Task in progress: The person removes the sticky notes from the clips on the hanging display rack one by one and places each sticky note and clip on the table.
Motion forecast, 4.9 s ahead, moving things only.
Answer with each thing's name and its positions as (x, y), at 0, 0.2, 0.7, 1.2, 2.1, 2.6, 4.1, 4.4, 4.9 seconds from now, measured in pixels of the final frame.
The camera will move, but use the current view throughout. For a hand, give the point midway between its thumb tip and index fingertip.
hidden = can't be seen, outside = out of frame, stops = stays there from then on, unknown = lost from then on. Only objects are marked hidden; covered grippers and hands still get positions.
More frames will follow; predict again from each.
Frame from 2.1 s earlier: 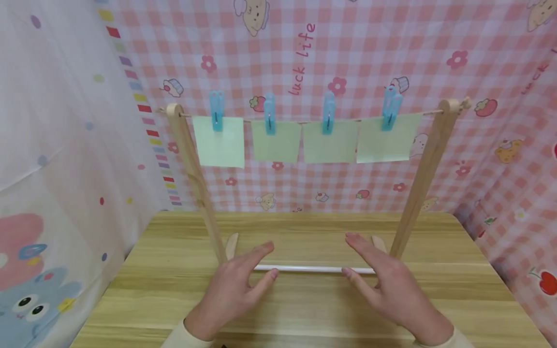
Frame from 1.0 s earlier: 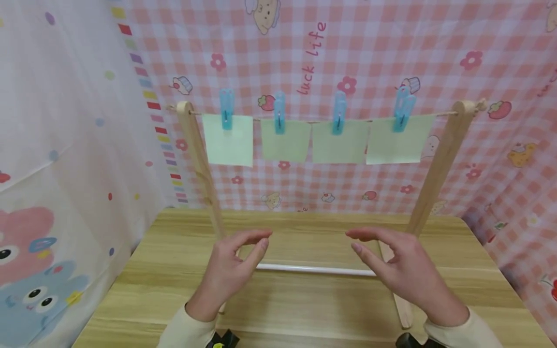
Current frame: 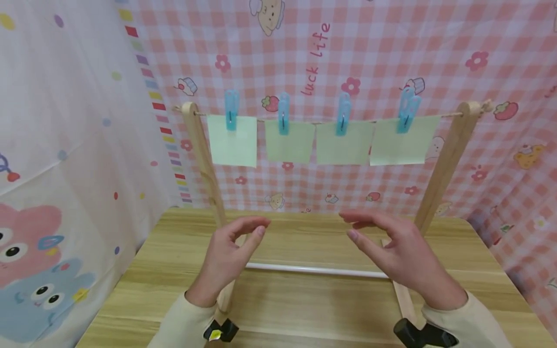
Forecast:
left hand: (266, 223) (267, 222) (265, 216) (259, 208) (252, 195) (251, 188) (236, 165) (233, 162) (231, 162)
right hand: (342, 222) (340, 219) (333, 215) (328, 210) (318, 199) (308, 188) (268, 156) (264, 143) (256, 127)

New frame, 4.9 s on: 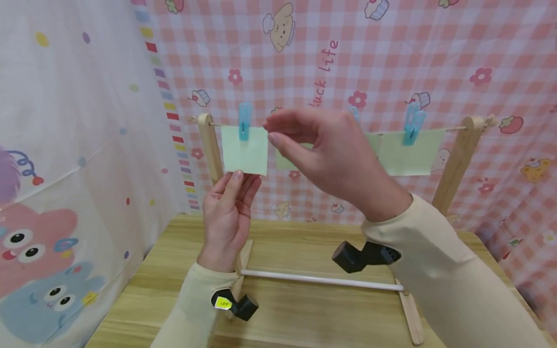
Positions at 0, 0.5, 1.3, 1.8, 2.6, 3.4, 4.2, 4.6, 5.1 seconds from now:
right hand: (268, 137) (258, 128) (250, 118) (247, 113) (241, 113) (236, 112) (235, 109) (233, 104) (235, 95)

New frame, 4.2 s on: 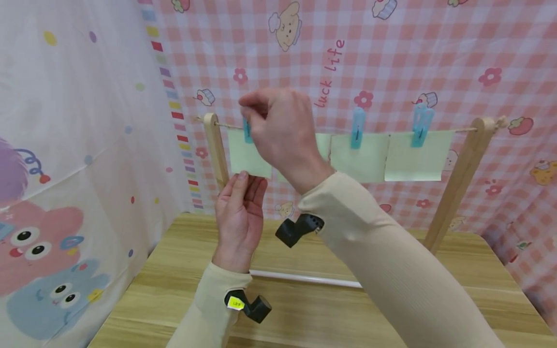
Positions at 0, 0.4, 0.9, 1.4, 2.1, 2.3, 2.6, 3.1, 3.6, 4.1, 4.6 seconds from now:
light green sticky note: (250, 155) (250, 154) (250, 154) (250, 156) (249, 165) (250, 167) (251, 170) (251, 177) (250, 194) (254, 212) (259, 225)
blue plastic clothespin: (247, 127) (247, 123) (247, 115) (250, 105) (270, 120) (274, 128) (282, 136) (292, 152) (302, 177) (319, 193) (333, 206)
left hand: (246, 172) (246, 172) (245, 173) (245, 174) (244, 182) (244, 184) (244, 186) (243, 192) (242, 209) (245, 222) (250, 234)
right hand: (241, 108) (239, 104) (241, 94) (242, 83) (264, 98) (268, 107) (277, 116) (290, 140) (302, 169) (317, 188) (333, 201)

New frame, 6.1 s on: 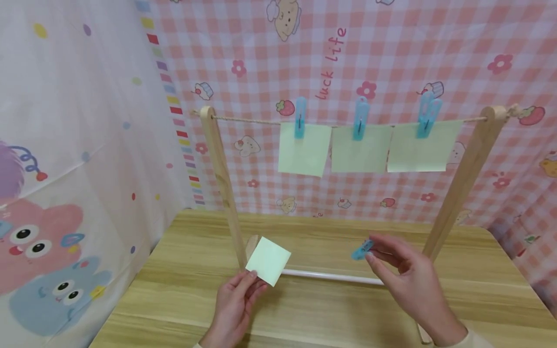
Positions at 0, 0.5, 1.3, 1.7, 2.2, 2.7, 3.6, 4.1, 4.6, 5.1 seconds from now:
light green sticky note: (268, 261) (263, 278) (264, 294) (265, 298) (267, 301) (274, 299) stops
blue plastic clothespin: (363, 249) (373, 267) (376, 293) (376, 302) (377, 307) (376, 312) stops
left hand: (258, 266) (253, 284) (254, 298) (255, 300) (259, 302) (258, 306) (258, 295) (260, 278) (257, 262) (258, 251)
right hand: (362, 244) (372, 262) (372, 286) (374, 294) (376, 300) (376, 301) (379, 288) (379, 270) (381, 260) (383, 250)

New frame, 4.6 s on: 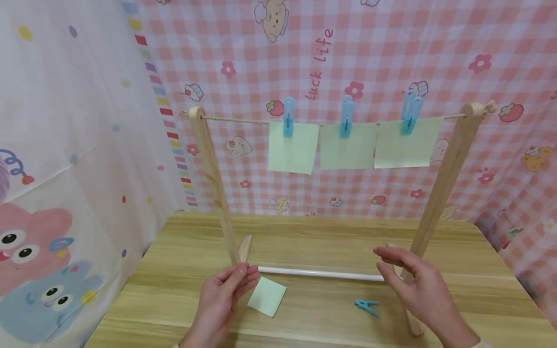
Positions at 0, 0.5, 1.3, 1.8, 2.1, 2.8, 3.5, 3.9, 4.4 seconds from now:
left hand: (250, 261) (251, 250) (247, 237) (246, 227) (246, 219) (248, 205) (250, 189) (254, 183) (259, 175)
right hand: (371, 256) (373, 246) (375, 233) (372, 220) (364, 215) (359, 194) (346, 177) (336, 170) (327, 158)

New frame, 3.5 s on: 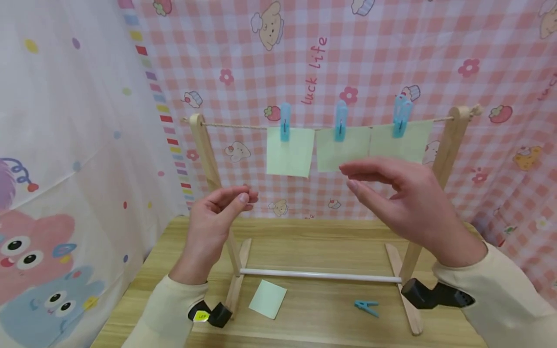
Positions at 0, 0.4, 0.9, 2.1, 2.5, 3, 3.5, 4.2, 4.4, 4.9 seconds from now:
left hand: (249, 192) (253, 186) (257, 178) (268, 165) stops
right hand: (341, 179) (332, 172) (323, 160) (300, 121) (293, 116) (286, 113) (282, 111) (281, 115) (280, 114) (280, 108)

